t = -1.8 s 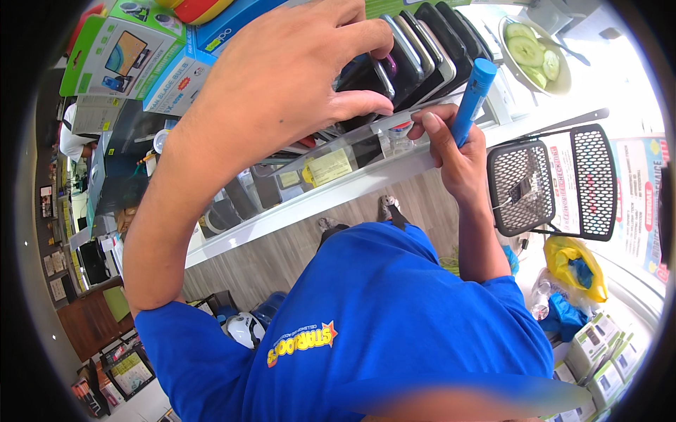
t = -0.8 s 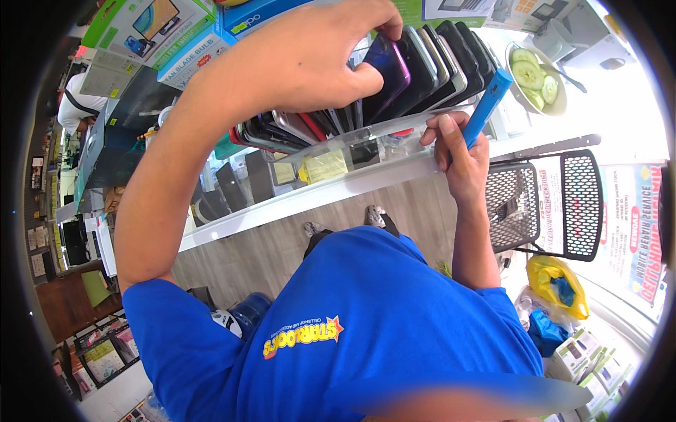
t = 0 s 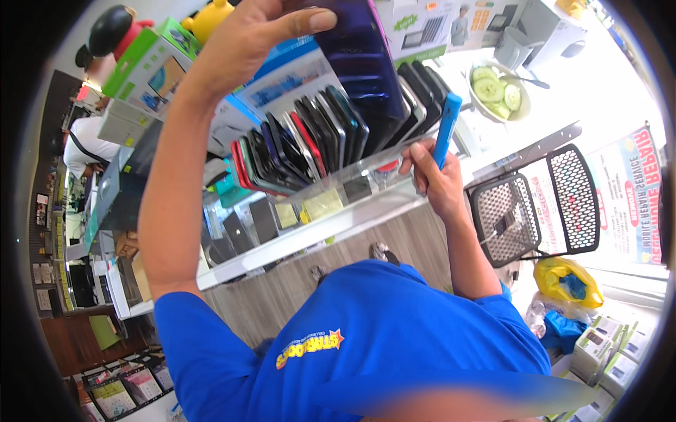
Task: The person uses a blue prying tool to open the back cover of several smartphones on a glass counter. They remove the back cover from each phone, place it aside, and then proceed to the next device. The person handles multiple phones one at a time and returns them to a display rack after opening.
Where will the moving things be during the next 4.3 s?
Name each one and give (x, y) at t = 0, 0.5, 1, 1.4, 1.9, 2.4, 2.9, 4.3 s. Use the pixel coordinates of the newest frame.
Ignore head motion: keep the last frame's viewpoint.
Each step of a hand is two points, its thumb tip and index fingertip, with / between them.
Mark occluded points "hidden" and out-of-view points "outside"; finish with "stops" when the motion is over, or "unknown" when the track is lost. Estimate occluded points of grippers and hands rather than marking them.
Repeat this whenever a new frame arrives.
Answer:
blue electric screwdriver: (446, 131) (448, 136) (327, 201) (207, 251) (196, 266) (196, 254) (198, 250) (221, 217)
purple Oppo smartphone: (359, 58) (266, 64) (172, 220) (183, 267) (172, 264) (165, 261) (164, 273) (156, 273)
left hand: (329, 15)/(335, 4) (189, 51)/(200, 34) (135, 203)/(142, 184) (150, 236)/(164, 239) (158, 258)/(166, 245) (141, 265)/(157, 237) (141, 266)/(160, 251) (156, 260)/(157, 263)
right hand: (416, 146)/(408, 157) (417, 150)/(407, 160) (301, 240)/(293, 239) (208, 280)/(222, 282) (190, 296)/(193, 278) (190, 275)/(200, 269) (191, 265)/(200, 260) (221, 217)/(215, 221)

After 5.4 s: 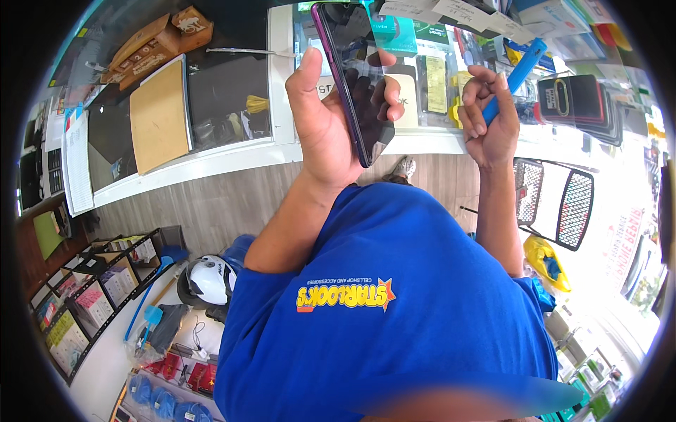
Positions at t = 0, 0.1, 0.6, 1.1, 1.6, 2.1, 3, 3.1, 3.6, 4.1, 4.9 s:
blue electric screwdriver: (513, 82) (514, 81) (513, 76) (512, 75) (509, 75) (506, 77) (487, 80) (509, 106) (610, 177) (610, 173) (609, 167)
purple Oppo smartphone: (354, 80) (351, 80) (351, 74) (378, 75) (382, 79) (368, 82) (411, 68) (404, 62) (621, 74) (615, 98) hidden
left hand: (290, 52)/(379, 47) (297, 55)/(375, 47) (345, 55)/(376, 34) (394, 71)/(377, 29) (404, 77)/(378, 34) (359, 67)/(386, 34) (399, 19)/(417, 13) (404, 16)/(400, 13) unknown
right hand: (503, 78)/(468, 70) (503, 78)/(468, 70) (504, 73)/(467, 64) (503, 73)/(464, 64) (500, 70)/(462, 63) (496, 70)/(459, 62) (480, 93)/(457, 90) (508, 126)/(489, 118) (601, 168)/(593, 156) unknown

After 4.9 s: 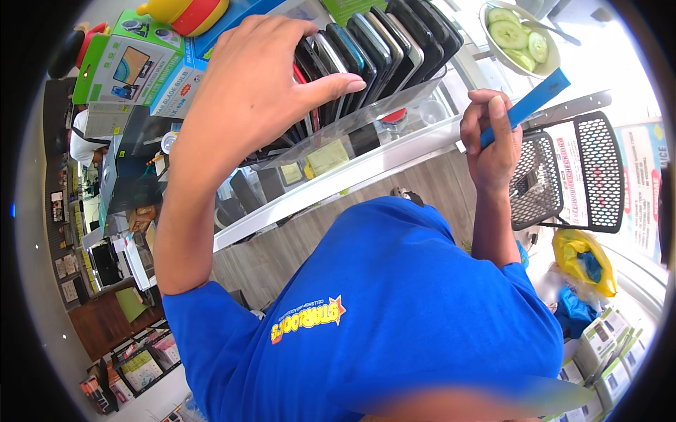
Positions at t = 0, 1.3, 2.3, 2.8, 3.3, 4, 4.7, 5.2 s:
blue electric screwdriver: (525, 107) (514, 102) (426, 17) (473, 2) (608, 53) hidden (457, 174) (211, 210)
black smartphone without back cover: hidden hidden (367, 46) (362, 59) (452, 36) (476, 34) (237, 232) (195, 239)
left hand: (348, 87)/(306, 30) (357, 96)/(310, 26) (376, 82)/(329, 20) (334, 92)/(294, 13) (332, 74)/(323, 12) (337, 90)/(334, 23) (206, 220)/(200, 224) (184, 238)/(175, 245)
right hand: (498, 101)/(470, 94) (487, 97)/(462, 89) (366, 55)/(385, 62) (403, 30)/(416, 40) (556, 35)/(543, 39) (598, 58)/(581, 56) (419, 172)/(368, 142) (207, 216)/(218, 192)

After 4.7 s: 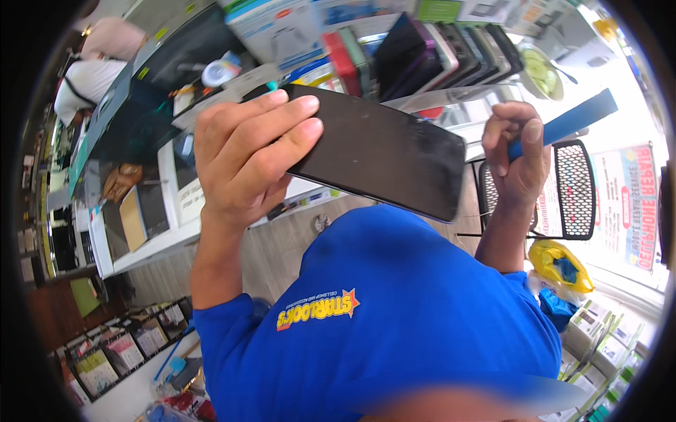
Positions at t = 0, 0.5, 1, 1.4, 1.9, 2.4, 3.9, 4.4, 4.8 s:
blue electric screwdriver: (560, 126) (336, 118) (245, 152) (236, 121) (250, 103) (262, 110) (278, 121) (276, 124) (275, 126)
black smartphone without back cover: (364, 151) (212, 196) (205, 202) (209, 178) (223, 166) (216, 164) (181, 184) (181, 187) (176, 195)
left hand: (305, 136)/(317, 129) (190, 197)/(182, 200) (190, 205)/(180, 202) (195, 202)/(208, 191) (208, 186)/(222, 171) (198, 168)/(212, 152) (163, 176)/(198, 142) (156, 181)/(184, 146) (149, 190)/(175, 155)
right hand: (540, 123)/(494, 103) (296, 137)/(293, 125) (226, 175)/(231, 167) (220, 152)/(236, 161) (231, 139)/(250, 148) (239, 119)/(242, 135) (273, 114)/(277, 145) stops

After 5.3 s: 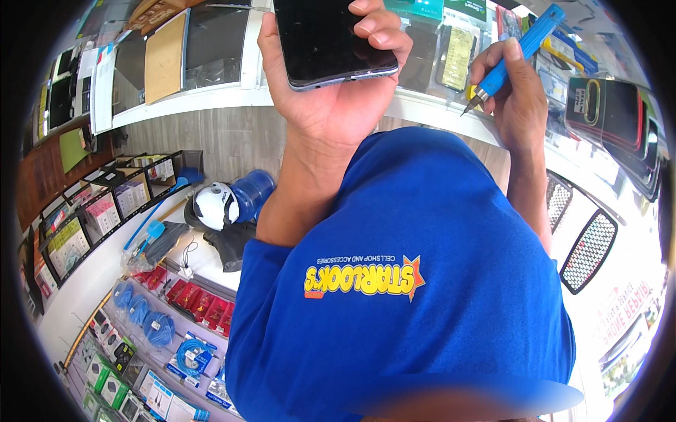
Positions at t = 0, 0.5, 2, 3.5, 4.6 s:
blue electric screwdriver: (517, 57) (518, 55) (526, 25) (467, 16) (466, 17)
black smartphone without back cover: (333, 37) (328, 38) (381, 42) stops
left hand: (266, 3)/outside (262, 4)/outside (386, 75)/(375, 12) (386, 74)/(386, 13) (386, 76)/(386, 13)
right hand: (514, 43)/(483, 62) (518, 45)/(486, 52) (519, 15)/(488, 9) (451, 0)/(454, 5) outside/(461, 13)

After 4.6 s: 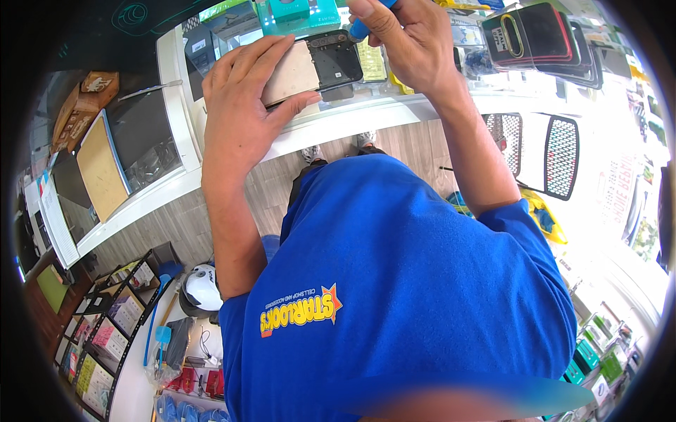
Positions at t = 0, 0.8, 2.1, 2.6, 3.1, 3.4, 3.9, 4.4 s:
blue electric screwdriver: (372, 13) (369, 17) (374, 30) (406, 25) (399, 24) (390, 23) stops
left hand: (317, 101)/(293, 40) (317, 100)/(292, 40) (326, 92)/(314, 63) (280, 62)/(278, 54) (268, 47)/(258, 25) (332, 94)/(300, 37) unknown
right hand: outside/(363, 10) outside/(367, 7) (366, 8)/(353, 35) (384, 15)/(379, 34) (363, 30)/(368, 33) (356, 36)/(362, 37) (357, 32)/(363, 33) (360, 27)/(366, 30)

